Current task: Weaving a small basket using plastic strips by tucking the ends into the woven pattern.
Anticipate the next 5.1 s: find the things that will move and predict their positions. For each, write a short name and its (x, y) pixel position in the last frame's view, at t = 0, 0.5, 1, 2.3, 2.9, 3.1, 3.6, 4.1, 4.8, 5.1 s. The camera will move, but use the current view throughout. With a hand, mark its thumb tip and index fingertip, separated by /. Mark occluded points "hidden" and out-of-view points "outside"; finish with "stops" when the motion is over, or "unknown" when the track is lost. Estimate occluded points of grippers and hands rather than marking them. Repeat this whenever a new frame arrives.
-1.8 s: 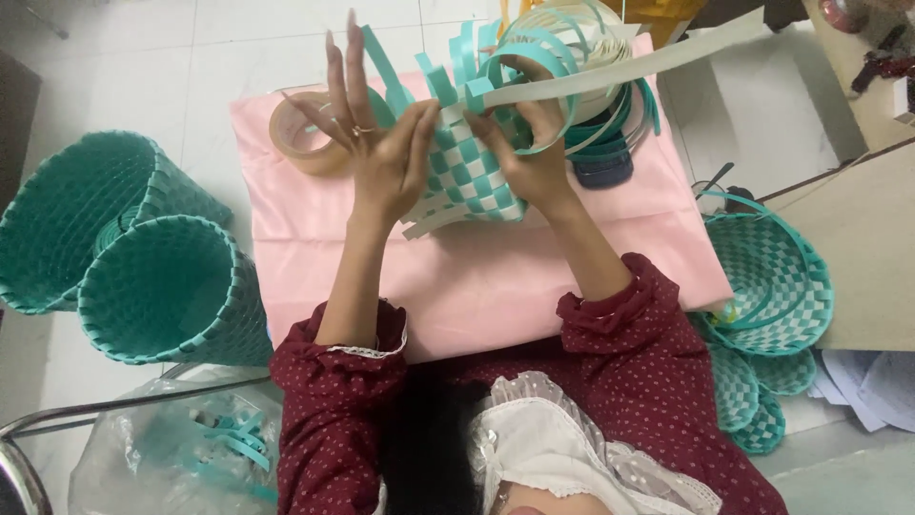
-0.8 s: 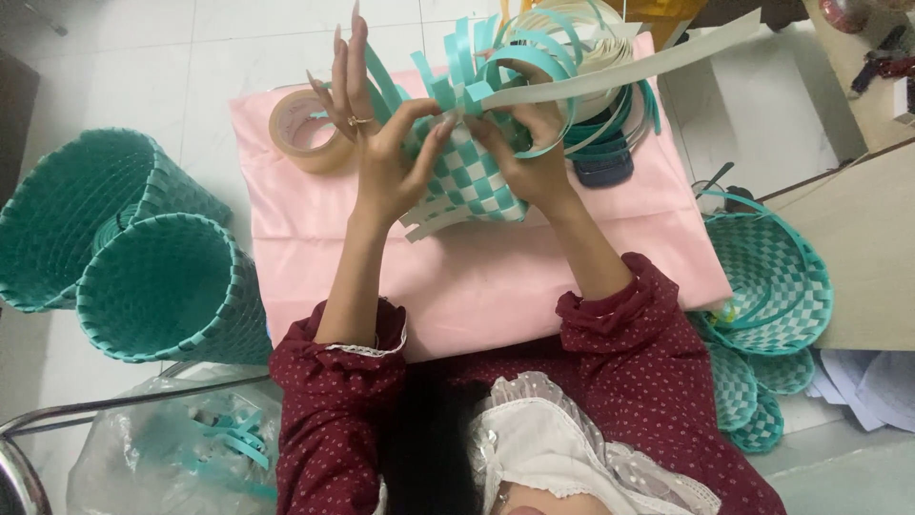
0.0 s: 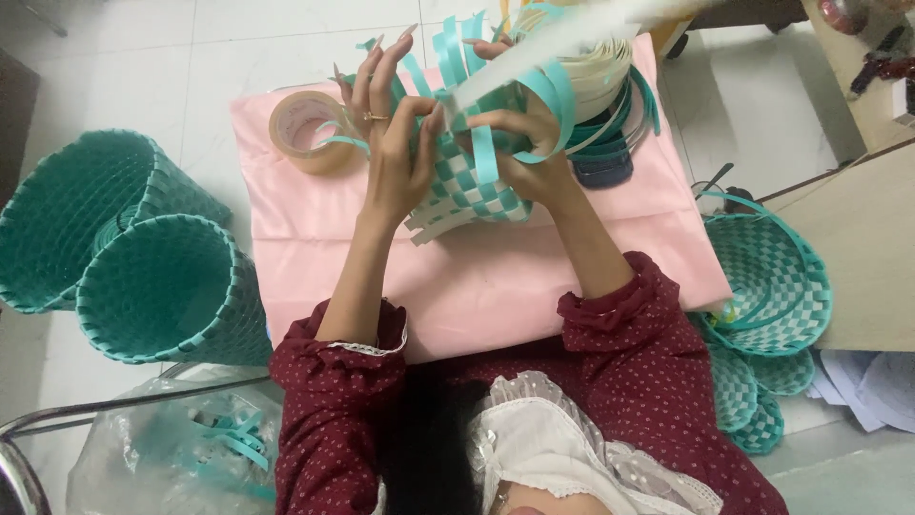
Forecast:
long white plastic strip: (550, 43) (607, 71) (598, 58) (597, 136) (572, 160) (576, 132) (576, 145) (544, 50) (554, 180) (557, 180)
left hand: (442, 112)/(439, 121) (461, 136)/(454, 113) (448, 110)/(446, 124) (444, 113)/(449, 115) (447, 122)/(434, 95) (439, 121)/(436, 121) (441, 126)/(439, 122) (442, 116)/(425, 126) (444, 120)/(436, 109) (434, 119)/(425, 115)
right hand: (471, 151)/(468, 128) (467, 145)/(461, 121) (467, 126)/(478, 116) (458, 119)/(464, 94) (453, 128)/(452, 117) (457, 128)/(464, 93) (452, 149)/(449, 105) (451, 147)/(465, 113) (472, 130)/(485, 91) (473, 129)/(482, 102)

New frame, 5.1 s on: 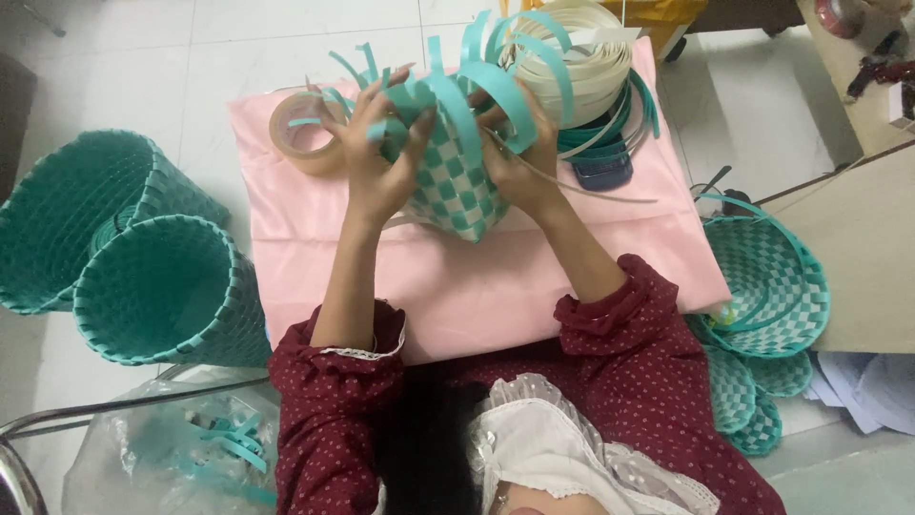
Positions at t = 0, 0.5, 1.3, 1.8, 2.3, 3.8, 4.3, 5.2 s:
long white plastic strip: (555, 182) (561, 158) (568, 144) (543, 182) (559, 86) (552, 72) (523, 138) (551, 85)
left hand: (433, 121)/(424, 118) (441, 128)/(439, 120) (429, 123)/(420, 132) (420, 130)/(416, 136) (432, 143)/(436, 125) (415, 133)/(422, 126) (419, 134)/(428, 127) (430, 124)/(424, 117)
right hand: (471, 131)/(480, 105) (457, 145)/(467, 121) (456, 139)/(460, 119) (464, 145)/(467, 126) (471, 135)/(465, 106) (455, 148)/(470, 119) (449, 143)/(459, 123) (471, 138)/(451, 107)

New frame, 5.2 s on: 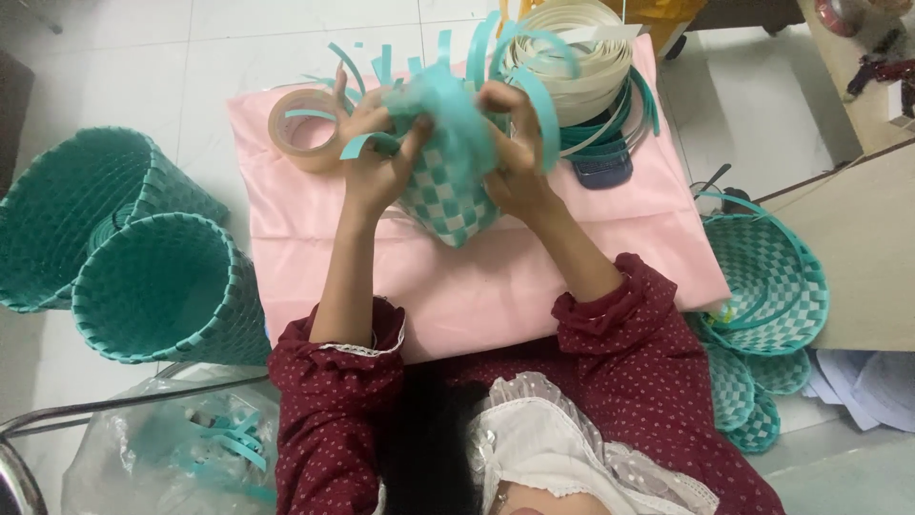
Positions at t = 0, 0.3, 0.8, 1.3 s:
teal and white partly woven basket: (445, 166) (444, 167) (439, 166) (431, 178)
long white plastic strip: (554, 80) (564, 61) (554, 58) (525, 107)
left hand: (431, 120)/(425, 112) (433, 129)/(431, 124) (418, 131)/(424, 108) (406, 134)/(414, 112)
right hand: (473, 134)/(452, 102) (472, 123)/(475, 93) (468, 129)/(464, 94) (499, 117)/(511, 78)

